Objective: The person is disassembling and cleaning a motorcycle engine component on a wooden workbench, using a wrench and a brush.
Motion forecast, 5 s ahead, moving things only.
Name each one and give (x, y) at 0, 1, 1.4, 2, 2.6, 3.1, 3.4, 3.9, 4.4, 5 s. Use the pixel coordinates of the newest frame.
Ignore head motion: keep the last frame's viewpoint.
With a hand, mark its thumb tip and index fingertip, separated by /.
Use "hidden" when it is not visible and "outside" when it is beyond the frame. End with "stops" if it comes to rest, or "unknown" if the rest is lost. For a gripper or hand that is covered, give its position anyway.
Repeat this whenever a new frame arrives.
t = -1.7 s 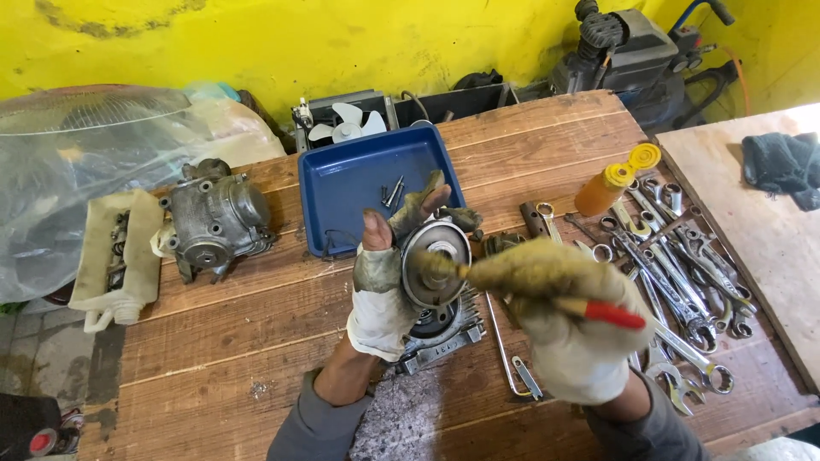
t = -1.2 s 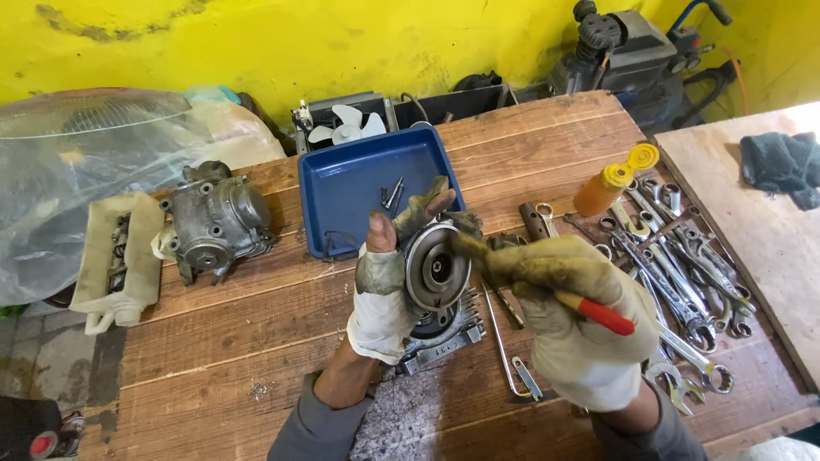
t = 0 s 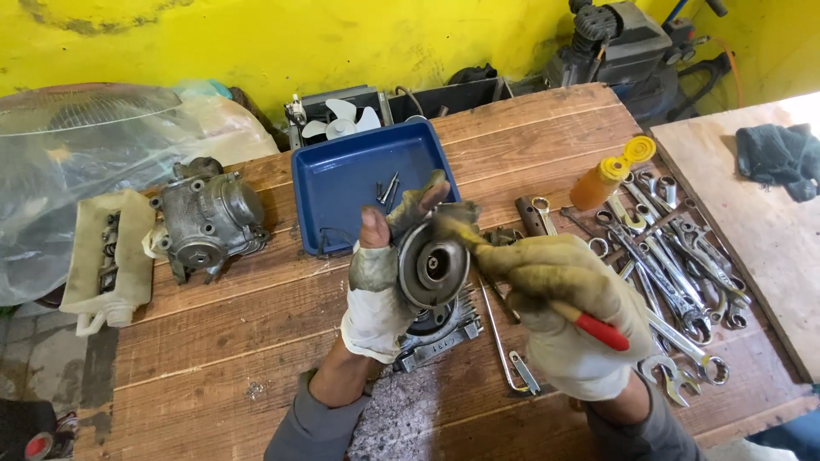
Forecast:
round metal cam cover: (434, 264) (415, 261) (411, 263) (448, 272) (474, 240) (492, 242) (483, 243) (462, 274) (443, 272) (446, 281)
red-tipped cleaning brush: (532, 284) (559, 284) (529, 298) (522, 306) (512, 318) stops
left hand: (365, 213)/(444, 191) (338, 206)/(426, 184) (337, 204)/(430, 185) (387, 214)/(457, 193) (413, 248)/(387, 189) (447, 253)/(443, 208) (441, 254)/(435, 212) (411, 270)/(412, 226) (381, 255)/(393, 213) (338, 254)/(343, 226)
right hand: (521, 297)/(514, 283) (546, 268)/(551, 236) (511, 294)/(515, 279) (467, 341)/(485, 276) (516, 283)/(548, 243) (546, 255)/(550, 226) (468, 305)/(521, 193) (514, 288)/(440, 254) (506, 240)/(435, 226) (450, 330)/(443, 234)

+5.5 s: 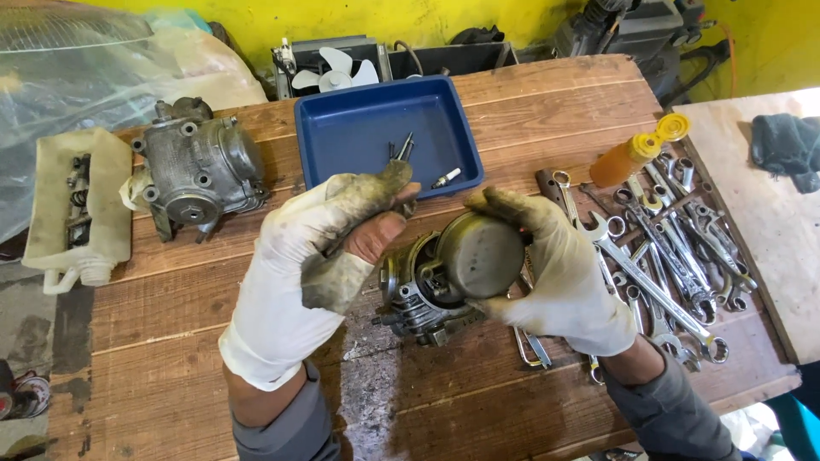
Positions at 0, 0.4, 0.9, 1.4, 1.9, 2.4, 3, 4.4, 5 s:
round metal cam cover: (480, 255) (538, 211) (536, 212) (539, 231) (534, 253) (530, 246) (539, 251) (535, 253) (508, 307)
finned cylinder head with exposed bearing: (429, 292) (429, 292) (429, 292) (433, 282) (447, 293) (471, 290) (466, 292) (452, 279) (452, 279)
left hand: (401, 220)/(413, 187) (409, 227)/(417, 186) (472, 340)/(398, 258) (432, 327)/(408, 241) (428, 313)/(429, 226) (473, 343)/(400, 291) (466, 343)/(391, 296) (539, 297)/(489, 239) (510, 338)/(485, 289)
right hand: (473, 292)/(492, 193) (525, 246)/(560, 161) (515, 251)/(547, 169) (519, 274)/(542, 185) (510, 282)/(567, 223) (506, 281)/(572, 203) (524, 299)/(547, 203) (571, 272)/(521, 209) (509, 341)/(519, 254)

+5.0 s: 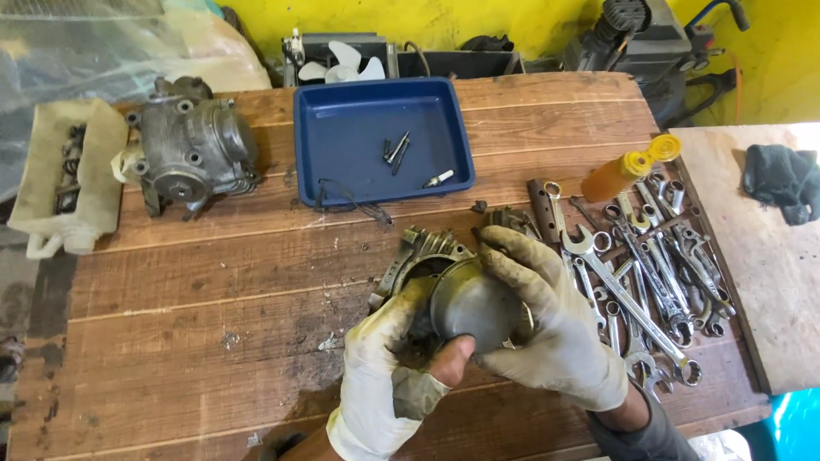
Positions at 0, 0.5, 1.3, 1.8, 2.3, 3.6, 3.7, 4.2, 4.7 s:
round metal cam cover: (474, 307) (469, 299) (483, 270) (545, 282) (586, 321) (499, 289) (497, 283) (466, 333) (454, 327)
finned cylinder head with exposed bearing: (420, 275) (420, 275) (408, 281) (423, 286) (426, 288) (437, 326) (437, 325) (431, 312) (427, 323)
left hand: (469, 335)/(452, 286) (353, 312)/(345, 266) (403, 344)/(338, 260) (388, 304)/(382, 252) (409, 255)/(421, 195) (441, 400)/(390, 364) (441, 400)/(385, 365) (420, 380)/(394, 333) (378, 343)/(367, 333)
right hand: (476, 342)/(489, 255) (469, 345)/(471, 248) (480, 319)/(483, 219) (543, 332)/(560, 231) (592, 372)/(595, 274) (484, 326)/(532, 245) (482, 317)/(530, 239) (435, 362)/(506, 294) (444, 368)/(503, 294)

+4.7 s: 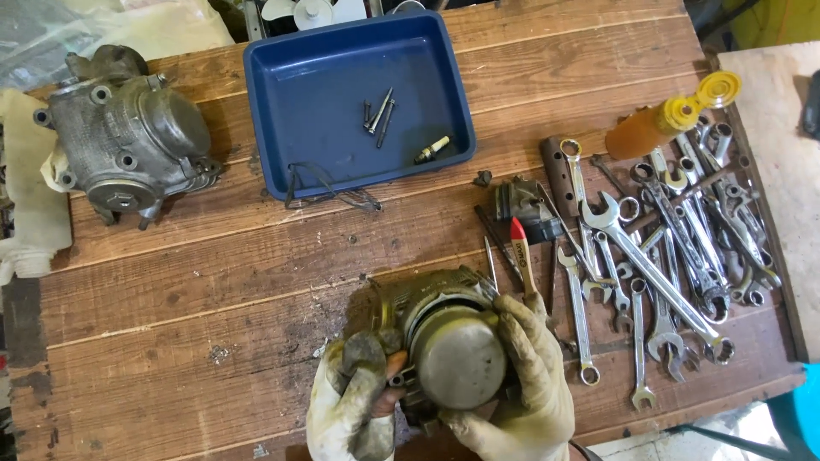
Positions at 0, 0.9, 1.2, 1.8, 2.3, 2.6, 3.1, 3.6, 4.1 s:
finned cylinder head with exposed bearing: (429, 330) (437, 338) (439, 336) (439, 332) (440, 329) (441, 340) (448, 339) (451, 332) (453, 354)
left hand: (374, 364)/(364, 340) (378, 379)/(356, 360) (377, 376)/(364, 361) (379, 370)/(370, 352) (388, 395)/(366, 356) (410, 389)/(363, 339) (409, 370)/(390, 323) (404, 361)/(380, 321) (416, 387)/(390, 295)
right hand: (447, 411)/(515, 324) (465, 400)/(514, 308) (467, 403)/(512, 309) (458, 397)/(510, 307) (479, 384)/(506, 304) (549, 312)/(497, 280) (521, 315)/(477, 279) (515, 310)/(478, 277) (533, 306)/(487, 272)

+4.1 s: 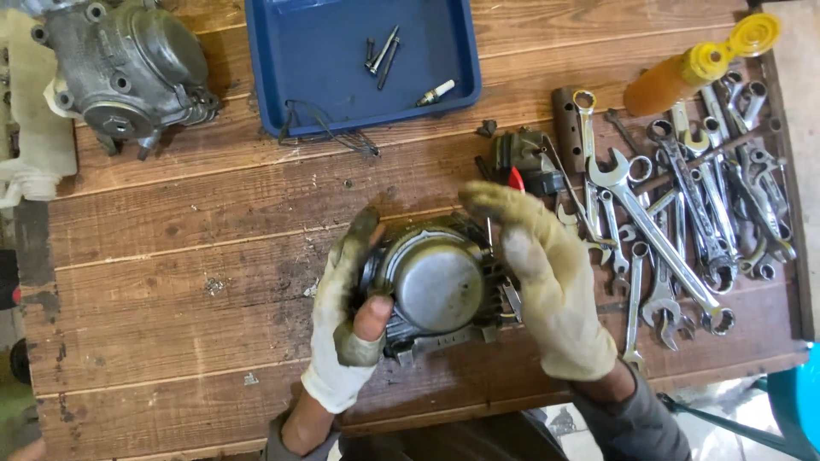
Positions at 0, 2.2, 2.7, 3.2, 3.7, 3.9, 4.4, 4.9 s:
round metal cam cover: (437, 283) hidden hidden (431, 287) (441, 300) (439, 290) stops
finned cylinder head with exposed bearing: (429, 284) hidden hidden (430, 280) (430, 276) (429, 267) (430, 284) (436, 288)
short dark bolt: (370, 51) (370, 51) (370, 51) (370, 51) hidden hidden hidden (508, 269)
right hand: (509, 232)/(470, 203) (517, 164)/(453, 178) (601, 249)/(595, 221) (552, 171)/(556, 130) (380, 39)/(360, 36) (386, 44)/(378, 50) (440, 66)/(419, 62) (529, 282)/(527, 258)

